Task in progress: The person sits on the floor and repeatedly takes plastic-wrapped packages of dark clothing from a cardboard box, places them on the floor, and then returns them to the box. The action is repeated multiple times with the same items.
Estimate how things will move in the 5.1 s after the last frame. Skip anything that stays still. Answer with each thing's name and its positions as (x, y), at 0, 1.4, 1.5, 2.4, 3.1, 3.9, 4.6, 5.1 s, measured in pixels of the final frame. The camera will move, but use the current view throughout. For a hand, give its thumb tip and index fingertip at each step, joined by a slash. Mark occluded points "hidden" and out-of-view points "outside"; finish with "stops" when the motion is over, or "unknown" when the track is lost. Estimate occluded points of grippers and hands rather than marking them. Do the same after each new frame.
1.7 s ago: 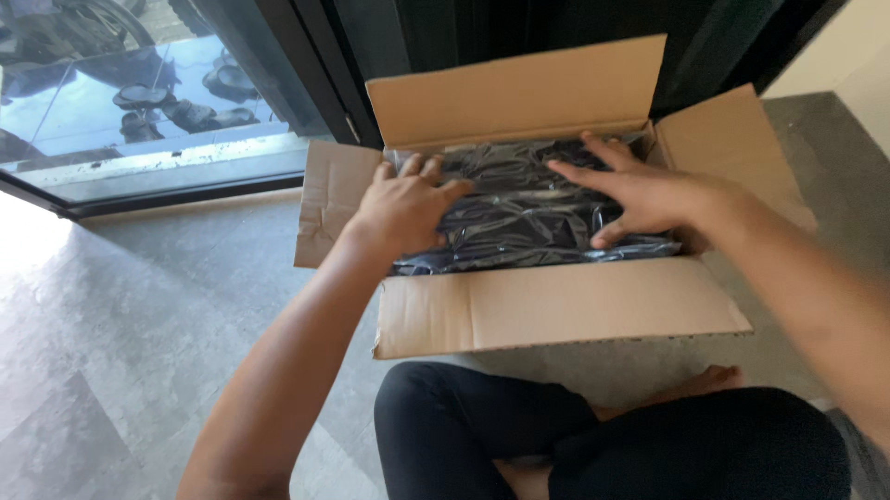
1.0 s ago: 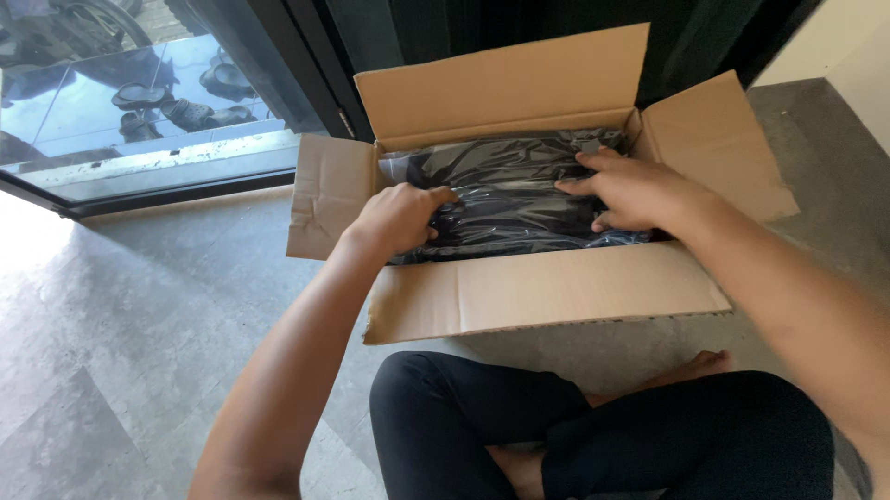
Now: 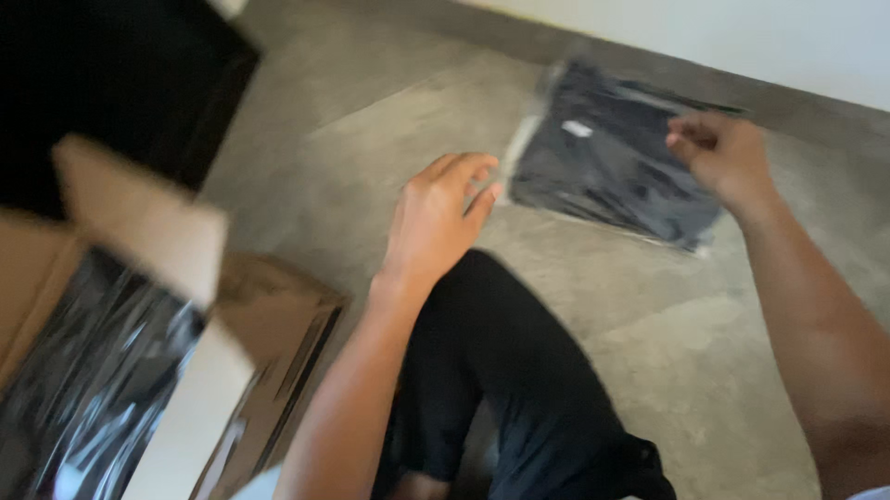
navy garment in clear plastic bag: (623, 156) (630, 167) (632, 169) (614, 177) (612, 176) (607, 181) (539, 132) (432, 105)
left hand: (492, 199)/(494, 173) (518, 184)/(524, 180) (518, 184)/(526, 182) (510, 189)/(511, 186) (498, 197)/(496, 198) (520, 165)/(498, 176) (435, 103)/(433, 99) (269, 95)/(275, 46)
right hand: (671, 145)/(673, 136) (554, 141)/(530, 136) (542, 141)/(521, 138) (540, 111)/(543, 110) (537, 94)/(539, 97) (708, 195)/(737, 192) (627, 144)/(627, 137) (544, 90)/(543, 84)

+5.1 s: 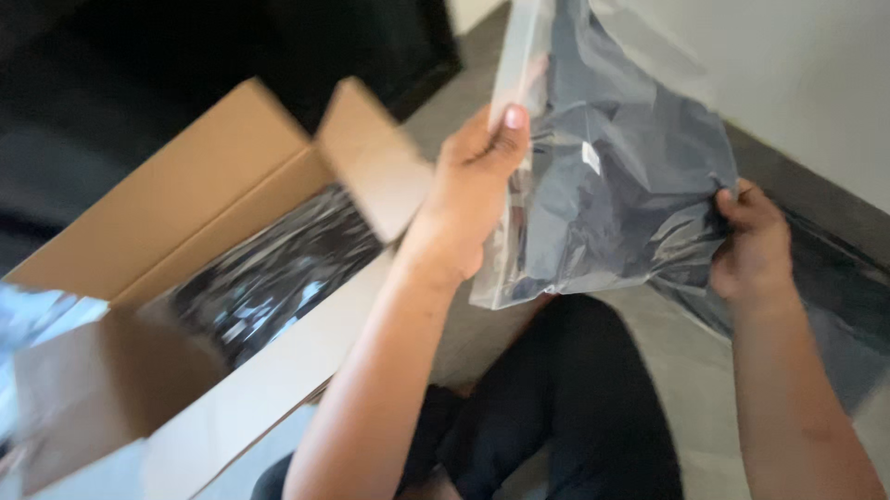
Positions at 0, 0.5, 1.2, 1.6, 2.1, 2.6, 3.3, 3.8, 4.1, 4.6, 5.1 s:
navy garment in clear plastic bag: (619, 174) (291, 193) (288, 256) (277, 269) (270, 279) (296, 268) (304, 273) (295, 276) (285, 268) (288, 272) (299, 265)
left hand: (525, 119)/(536, 83) (45, 303)/(56, 252) (183, 328)/(102, 300) (262, 362)/(258, 347) (214, 341)/(219, 327) (285, 356)/(252, 271) (307, 360)/(285, 280) (293, 352)/(261, 273) (285, 350)/(297, 309) (258, 326)/(263, 301) (270, 352)/(261, 293)
right hand: (720, 202)/(721, 195) (426, 120)/(423, 95) (347, 198)/(341, 138) (356, 284)/(347, 281) (344, 283)/(344, 276) (376, 294)/(292, 248) (385, 304)/(313, 266) (373, 299)/(304, 264) (363, 296)/(329, 301) (340, 280)/(301, 278) (366, 285)/(308, 260)

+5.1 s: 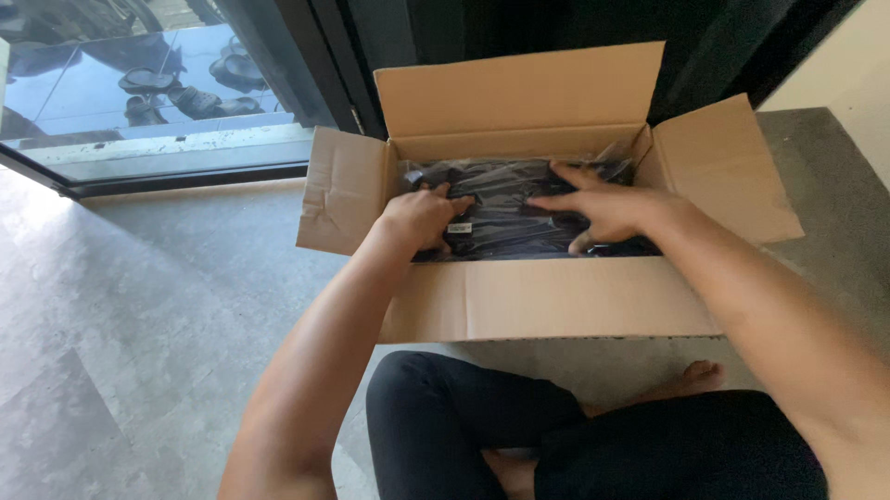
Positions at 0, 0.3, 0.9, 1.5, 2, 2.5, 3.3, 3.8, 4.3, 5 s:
navy garment in clear plastic bag: (515, 208) (511, 205) (503, 194) (484, 187) (484, 187) (484, 187) (484, 187) (484, 187) (484, 187) hidden
black garment in clear plastic bag: hidden hidden hidden outside outside outside outside outside outside (589, 154)
left hand: (448, 260)/(470, 209) (469, 222)/(458, 226) (475, 242)/(478, 234) (809, 307)/(806, 301) (854, 478)/(835, 422) outside/(847, 463) outside/(889, 451) outside outside (411, 129)/(422, 80)
right hand: (574, 264)/(536, 211) (576, 267)/(538, 235) (572, 245)/(541, 226) outside outside outside outside outside outside (722, 142)/(754, 101)

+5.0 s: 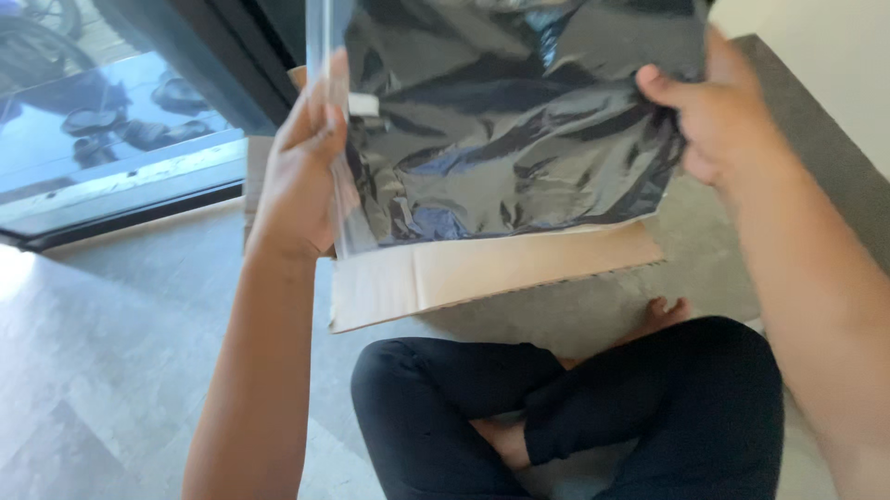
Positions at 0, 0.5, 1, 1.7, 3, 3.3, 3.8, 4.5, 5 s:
black garment in clear plastic bag: (508, 111) (462, 160) (447, 169) (459, 171) (463, 184) (450, 176) stops
left hand: (339, 117)/(342, 67) (343, 191)/(324, 151) (417, 217)/(420, 167) (426, 213)/(420, 181) (441, 253)/(448, 198) (438, 227)/(446, 180) (438, 256)/(438, 156) (412, 247)/(404, 158) (393, 249)/(379, 180)
right hand: (640, 80)/(664, 35) (539, 135)/(569, 108) (526, 174)/(510, 133) (541, 209)/(509, 144) (538, 240)/(488, 195) (533, 226)/(473, 191) (525, 234)/(467, 227) (554, 230)/(510, 174) (564, 229)/(523, 174)

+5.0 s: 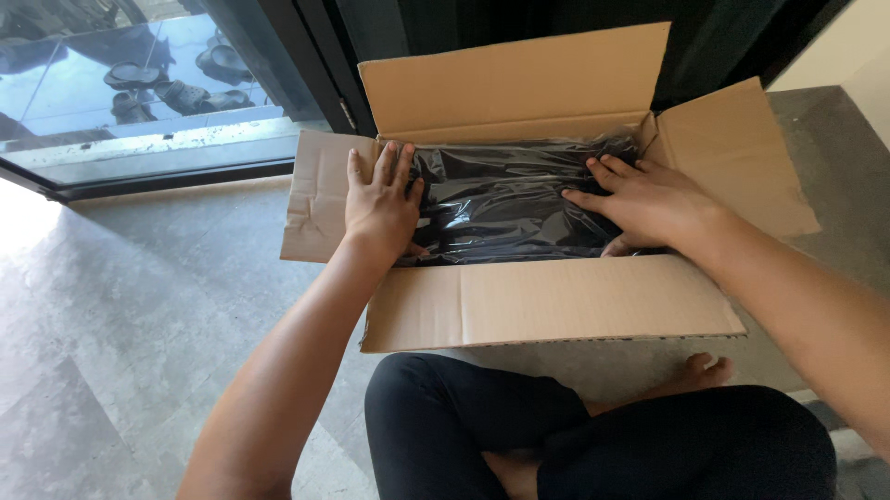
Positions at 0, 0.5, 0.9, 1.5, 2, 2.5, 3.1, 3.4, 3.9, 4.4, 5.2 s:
black garment in clear plastic bag: (508, 201) (566, 194) (588, 195) (488, 361) (488, 361) (488, 361) (488, 361) (488, 361) (488, 361) (488, 361) hidden
black garment in clear plastic bag: hidden hidden outside outside (766, 301) (736, 315) (727, 323) (734, 319) (802, 306) outside (525, 198)
left hand: (425, 263)/(420, 189) (500, 246)/(517, 233) (499, 231)/(504, 223) (721, 302)/(718, 268) (654, 304)/(614, 258) (627, 289)/(612, 281) (631, 291)/(616, 262) (638, 277)/(640, 245) (741, 257)/(748, 201) (805, 223)/(825, 113) (412, 194)/(382, 167)
right hand: (609, 269)/(573, 205) (641, 247)/(625, 206) (677, 242)/(673, 216) (877, 306)/outside (826, 370)/(845, 380) (822, 367)/(819, 363) (778, 366)/(790, 362) (766, 369)/(779, 359) (804, 358)/(827, 339) outside (632, 168)/(652, 145)

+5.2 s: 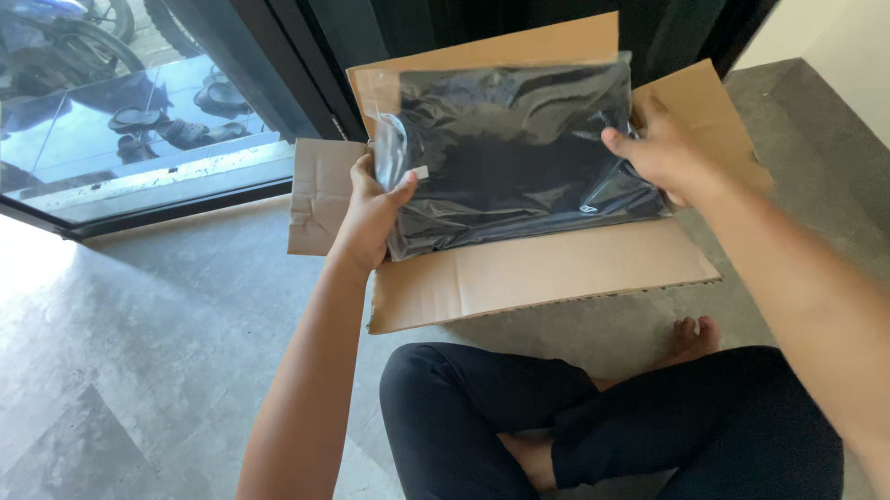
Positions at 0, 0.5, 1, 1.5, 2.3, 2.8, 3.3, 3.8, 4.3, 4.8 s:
black garment in clear plastic bag: (508, 153) (509, 163) (505, 163) (507, 185) (504, 183) (503, 183) (502, 194) (500, 198) (500, 196) (498, 190)
left hand: (411, 179)/(382, 161) (440, 259)/(446, 233) (432, 248)/(428, 222) (413, 224)/(417, 209) (416, 221)/(408, 220) (448, 261)/(446, 167) (456, 263)/(447, 179) (455, 270)/(449, 182) (461, 270)/(450, 182) (453, 262)/(447, 181)
right hand: (606, 135)/(623, 115) (612, 230)/(584, 207) (604, 176)/(585, 180) (602, 203)/(600, 209) (574, 218)/(568, 188) (550, 240)/(531, 165) (553, 250)/(531, 175) (558, 256)/(532, 178) (542, 230)/(517, 168) (526, 256)/(492, 241)

